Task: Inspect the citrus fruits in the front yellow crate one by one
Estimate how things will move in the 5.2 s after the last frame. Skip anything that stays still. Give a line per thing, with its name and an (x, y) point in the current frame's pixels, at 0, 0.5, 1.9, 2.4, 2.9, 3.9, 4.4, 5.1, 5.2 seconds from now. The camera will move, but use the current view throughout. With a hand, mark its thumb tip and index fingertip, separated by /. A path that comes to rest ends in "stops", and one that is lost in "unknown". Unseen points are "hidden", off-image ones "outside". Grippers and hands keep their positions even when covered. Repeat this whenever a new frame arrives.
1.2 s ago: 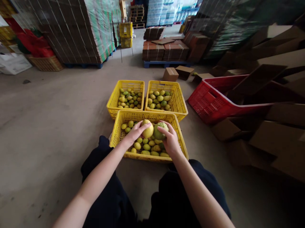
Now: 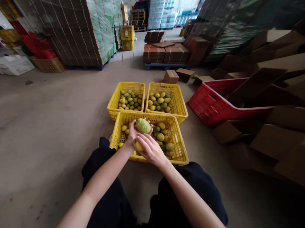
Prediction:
smooth yellow lemon: (138, 145) (154, 136) (155, 137) (159, 139) (161, 138) (159, 139) (158, 139) stops
bumpy light green citrus: (143, 125) (141, 132) (139, 127) (141, 128) (139, 127) stops
left hand: (137, 118)/(145, 121) (136, 122)/(146, 126) (134, 122)/(142, 123) (137, 122)/(143, 122) (137, 122)/(143, 121) (136, 124)/(140, 123) (134, 122)/(140, 121) (134, 120)/(138, 123) (134, 120)/(137, 123)
right hand: (138, 148)/(135, 136) (150, 138)/(155, 130) (154, 130)/(153, 132) (160, 132)/(157, 132) (163, 131)/(158, 131) (162, 132)/(158, 133) (161, 131)/(157, 133) (160, 130)/(159, 132) (160, 129)/(158, 131)

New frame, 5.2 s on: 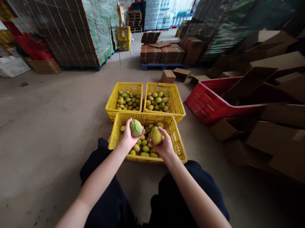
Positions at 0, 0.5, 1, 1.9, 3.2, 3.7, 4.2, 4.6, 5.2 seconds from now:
smooth yellow lemon: (156, 136) (155, 134) (155, 136) (159, 139) (157, 139) (159, 134) (156, 129) (148, 128) (136, 127)
bumpy light green citrus: (136, 128) (137, 127) (137, 127) (136, 129) (140, 131) (140, 129) (139, 133) (142, 136) (162, 128)
left hand: (132, 119)/(136, 122) (134, 118)/(137, 121) (133, 122)/(140, 122) (131, 120)/(136, 122) (136, 123)/(143, 126) (134, 121)/(141, 123) (136, 125)/(142, 125) (138, 127)/(141, 129) (132, 119)/(136, 119)
right hand: (158, 128)/(156, 130) (158, 126)/(155, 127) (157, 128)/(155, 130) (161, 130)/(160, 132) (159, 131)/(157, 133) (162, 126)/(158, 129) (154, 126)/(155, 121) (141, 137)/(140, 129) (159, 129)/(164, 127)

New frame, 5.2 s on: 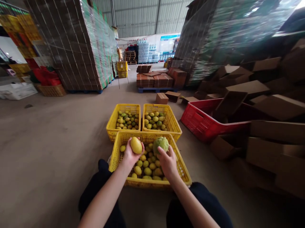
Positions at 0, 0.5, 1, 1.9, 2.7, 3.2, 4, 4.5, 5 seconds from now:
smooth yellow lemon: (136, 146) (138, 147) (139, 150) (137, 151) (139, 151) (140, 152) (140, 150) (139, 152) (146, 155)
bumpy light green citrus: (161, 146) (154, 155) (155, 156) (156, 158) (155, 159) (157, 159) (157, 161) (157, 159) (158, 158)
left hand: (132, 138)/(136, 138) (134, 138)/(138, 141) (137, 143)/(141, 144) (133, 144)/(137, 145) (134, 145)/(139, 143) (137, 148)/(141, 146) (136, 143)/(140, 145) (136, 144)/(142, 145) (141, 148)/(149, 152)
right hand: (158, 147)/(162, 145) (154, 146)/(153, 146) (157, 146)/(154, 150) (159, 151)/(157, 152) (158, 152)/(156, 153) (160, 154)/(159, 153) (160, 155)/(158, 154) (158, 152)/(156, 152) (161, 150)/(156, 152)

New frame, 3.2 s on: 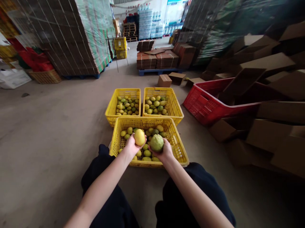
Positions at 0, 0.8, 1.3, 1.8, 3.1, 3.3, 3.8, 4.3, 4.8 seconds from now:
smooth yellow lemon: (139, 137) (139, 135) (138, 137) (145, 141) (145, 138) (144, 139) (136, 135) (138, 133) (138, 131)
bumpy light green citrus: (157, 143) (157, 145) (156, 144) (158, 143) (156, 142) (156, 142) (152, 139) (153, 139) (157, 134)
left hand: (137, 133)/(141, 131) (135, 129)/(140, 130) (135, 130)/(141, 130) (140, 133)/(149, 137) (146, 131)/(149, 133) (147, 131)/(149, 132) (134, 127)/(136, 126) (135, 128)/(138, 127) (134, 125)/(136, 119)

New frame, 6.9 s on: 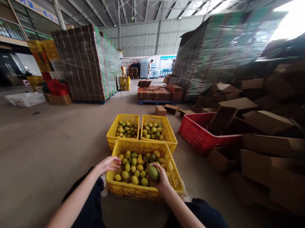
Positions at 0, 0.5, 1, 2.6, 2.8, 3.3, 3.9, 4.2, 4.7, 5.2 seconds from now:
bumpy light green citrus: (153, 173) (155, 169) (156, 165) (156, 165) (156, 165) (156, 165) hidden hidden hidden hidden
oblong dark green citrus: hidden hidden hidden (156, 154) (159, 166) (169, 173) (155, 156) (152, 148) (148, 145) (150, 152)
left hand: (119, 155)/(121, 159) (110, 173)/(111, 173) (112, 173)/(115, 172) (119, 182)/(119, 179) (119, 173)/(119, 172) (127, 177)/(123, 175) (140, 150)/(138, 142) (143, 155)/(139, 145) (141, 149)/(138, 140) (138, 145)/(140, 145)

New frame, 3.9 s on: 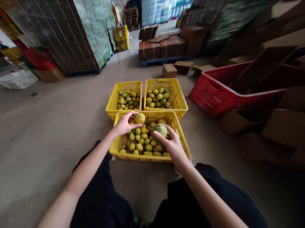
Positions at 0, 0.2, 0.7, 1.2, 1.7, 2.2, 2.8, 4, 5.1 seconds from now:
oblong dark green citrus: (160, 132) (155, 124) (149, 121) (153, 128) (154, 134) (154, 133) (149, 128) (151, 128) (152, 124)
small yellow lemon: (140, 119) (139, 126) (136, 122) (138, 125) (137, 131) (138, 132) (135, 129) (134, 125) (138, 123)
left hand: (141, 126)/(138, 116) (143, 132)/(138, 121) (140, 128)/(135, 117) (137, 122)/(140, 121) (136, 124)/(143, 127) (136, 126)/(143, 128) (133, 123)/(139, 124) (132, 120)/(136, 124) (142, 129)/(140, 118)
right hand: (154, 132)/(157, 126) (148, 131)/(154, 117) (143, 127)/(149, 113) (154, 119)/(153, 118) (155, 125)/(153, 124) (156, 124)/(154, 125) (152, 123)/(149, 122) (153, 122)/(151, 124) (146, 127)/(151, 116)

